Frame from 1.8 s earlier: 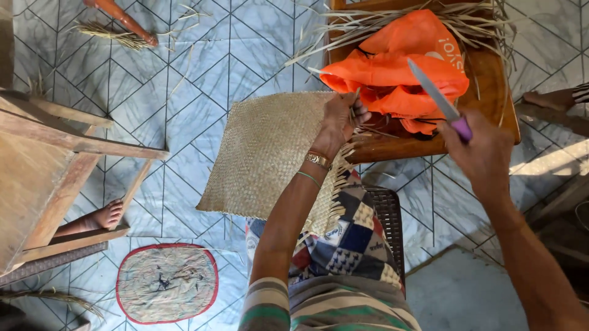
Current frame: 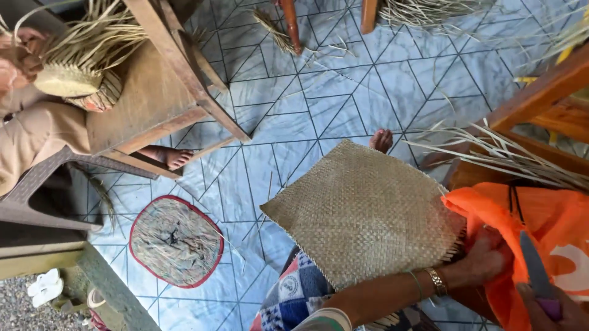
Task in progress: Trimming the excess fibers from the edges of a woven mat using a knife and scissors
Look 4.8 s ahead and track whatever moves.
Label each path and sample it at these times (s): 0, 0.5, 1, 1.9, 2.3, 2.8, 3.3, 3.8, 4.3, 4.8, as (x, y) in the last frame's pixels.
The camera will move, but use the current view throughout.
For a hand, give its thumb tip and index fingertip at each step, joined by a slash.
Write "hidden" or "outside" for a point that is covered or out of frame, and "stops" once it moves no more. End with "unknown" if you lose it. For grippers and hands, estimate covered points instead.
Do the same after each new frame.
purple-handled knife: (541, 283) hidden hidden (458, 237) (425, 250) (422, 246) (417, 263) (401, 305) (393, 319) (376, 282)
woven straw mat: (364, 213) (364, 213) (364, 213) (364, 213) (367, 200) (376, 205) (373, 213) (377, 220) (368, 223) (363, 222)
orange drawstring bag: (529, 246) (523, 247) (517, 250) stops
left hand: (512, 245)/(519, 240) (502, 284)/(507, 268) (516, 283)/(515, 283) (439, 221)/(443, 218) (412, 198)/(419, 202) (365, 240)/(363, 243) (357, 263)/(354, 264) (359, 281)/(366, 266) (360, 274)/(352, 269) (329, 258)/(328, 254)

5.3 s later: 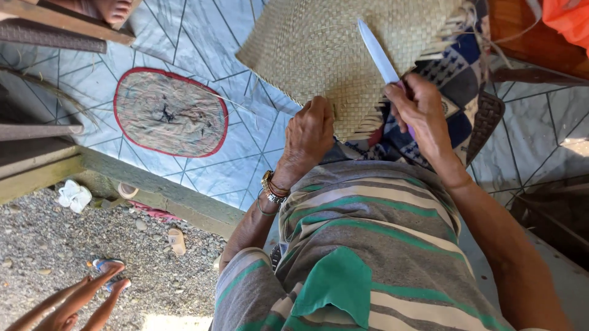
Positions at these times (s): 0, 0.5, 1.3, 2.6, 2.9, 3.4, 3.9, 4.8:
purple-handled knife: (387, 74) (372, 70) (338, 111) (341, 115) (339, 114) (338, 116) (340, 117) hidden
woven straw mat: (345, 53) (342, 63) (325, 65) (315, 68) (316, 69) (319, 72) (321, 73) (338, 56)
short straw trimmings: hidden hidden hidden (322, 104) (308, 108) (315, 110) (311, 111) (549, 18)
left hand: (331, 117)/(325, 117) (324, 115)/(321, 117) (322, 122)/(318, 120) (325, 121)/(326, 123) (303, 116)/(306, 117) (314, 118)/(313, 112) (315, 121)/(312, 115) (534, 21)/(529, 32)
right hand: (390, 86)/(390, 97) (385, 91)/(386, 66) (375, 129)/(353, 105) (360, 125)/(342, 110) (361, 126)/(344, 109) (361, 129)/(347, 110) (371, 131)/(350, 109) (381, 143)/(364, 130)

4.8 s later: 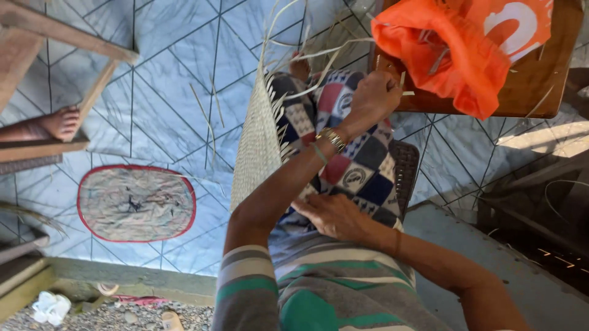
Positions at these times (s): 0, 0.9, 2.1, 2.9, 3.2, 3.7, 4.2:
woven straw mat: (258, 147) (258, 147) (251, 156) (245, 164) (242, 163) (249, 161) (247, 161)
short straw trimmings: hidden hidden hidden hidden (225, 210) (233, 195) (242, 190)
left hand: (394, 87)/(394, 94) (263, 182)/(248, 189) (256, 213)/(255, 216) (254, 223)/(254, 220) (224, 215)/(230, 214) (233, 199)/(240, 200) (245, 193)/(243, 190)
right hand: (307, 210)/(289, 202) (291, 208)/(274, 200) (298, 207)/(274, 194) (300, 200)/(269, 194) (289, 202)/(266, 196) (288, 207)/(269, 193) (297, 211)/(281, 192)

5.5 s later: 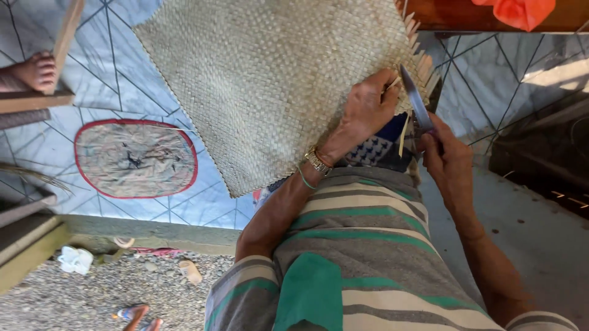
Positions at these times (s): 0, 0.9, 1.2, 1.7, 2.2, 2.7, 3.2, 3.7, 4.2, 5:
purple-handled knife: (419, 108) (421, 112) (418, 113) (416, 114) (414, 118) (413, 113) (433, 120) outside outside (502, 36)
woven straw mat: (281, 78) (280, 80) (279, 79) (284, 77) (282, 77) (282, 75) (294, 64) (287, 67) stops
orange drawstring bag: (520, 11) (520, 11) (520, 11) (520, 11) (520, 11) (520, 11) (520, 11) outside outside (508, 21)
left hand: (392, 86)/(398, 82) (403, 90)/(405, 86) (401, 90)/(402, 87) (396, 86)/(398, 85) (395, 90)/(391, 89) (406, 96)/(401, 96) (451, 69)/(449, 78) outside outside (431, 69)/(451, 49)
right hand: (426, 135)/(425, 114) (426, 141)/(426, 116) (423, 142)/(422, 117) (424, 146)/(424, 123) (424, 149)/(425, 125) (420, 147)/(421, 121) (438, 143)/(442, 121) outside outside (504, 77)/(506, 69)

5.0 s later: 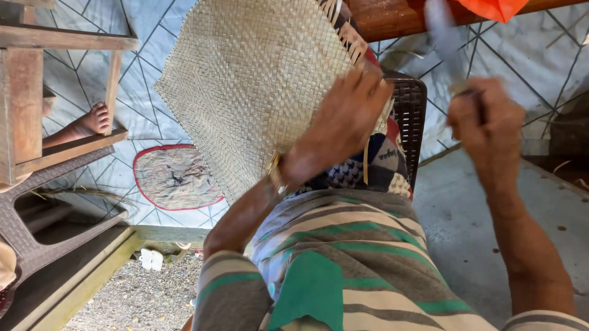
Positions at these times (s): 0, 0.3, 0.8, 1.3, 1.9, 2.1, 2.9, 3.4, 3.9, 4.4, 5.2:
purple-handled knife: (449, 55) (390, 122) (357, 138) (350, 137) (355, 138) (356, 137) (358, 143) (359, 145) (361, 146) (354, 137) (366, 138)
woven straw mat: (262, 97) (261, 105) (263, 99) (256, 103) (254, 103) (257, 103) (256, 102) (256, 103) (263, 103) (267, 99) (267, 113)
long straw fiber offcut: (365, 164) (374, 165) (322, 126) (330, 136) (335, 114) (337, 112) (342, 112) (343, 110) (343, 113) (350, 126) (362, 148)
left hand: (375, 99)/(390, 79) (374, 148)/(374, 138) (341, 144)/(339, 145) (342, 141)/(339, 139) (344, 127)/(343, 121) (347, 125)/(343, 123) (350, 120)/(347, 116) (350, 120)/(347, 116) (349, 120)/(346, 119) (339, 136)/(335, 139) (357, 166)/(359, 159)
right hand: (457, 98)/(459, 89) (403, 144)/(398, 141) (372, 169)/(368, 156) (363, 159)/(361, 150) (362, 154)/(361, 148) (363, 153)/(364, 151) (365, 160)/(363, 161) (363, 157)/(360, 163) (363, 161)/(367, 167) (369, 160)/(371, 156) (383, 162)/(387, 152)

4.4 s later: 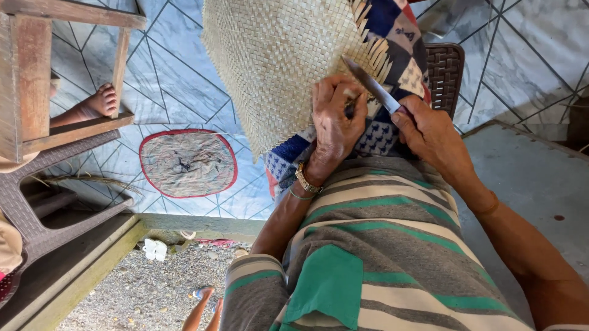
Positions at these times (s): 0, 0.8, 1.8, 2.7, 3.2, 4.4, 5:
purple-handled knife: (380, 95) (392, 96) (390, 108) (453, 78) outside outside outside
woven straw mat: (283, 63) (287, 76) (294, 80) (291, 54) stops
long straw fiber offcut: (374, 85) (386, 107) hidden (367, 2) hidden hidden hidden
left hand: (366, 91)/(362, 94) (386, 123)/(388, 113) (382, 124)/(383, 120) outside outside outside outside
right hand: (397, 118)/(398, 115) (411, 120)/(416, 109) (414, 117)/(422, 113) (455, 101)/(473, 89) outside outside outside

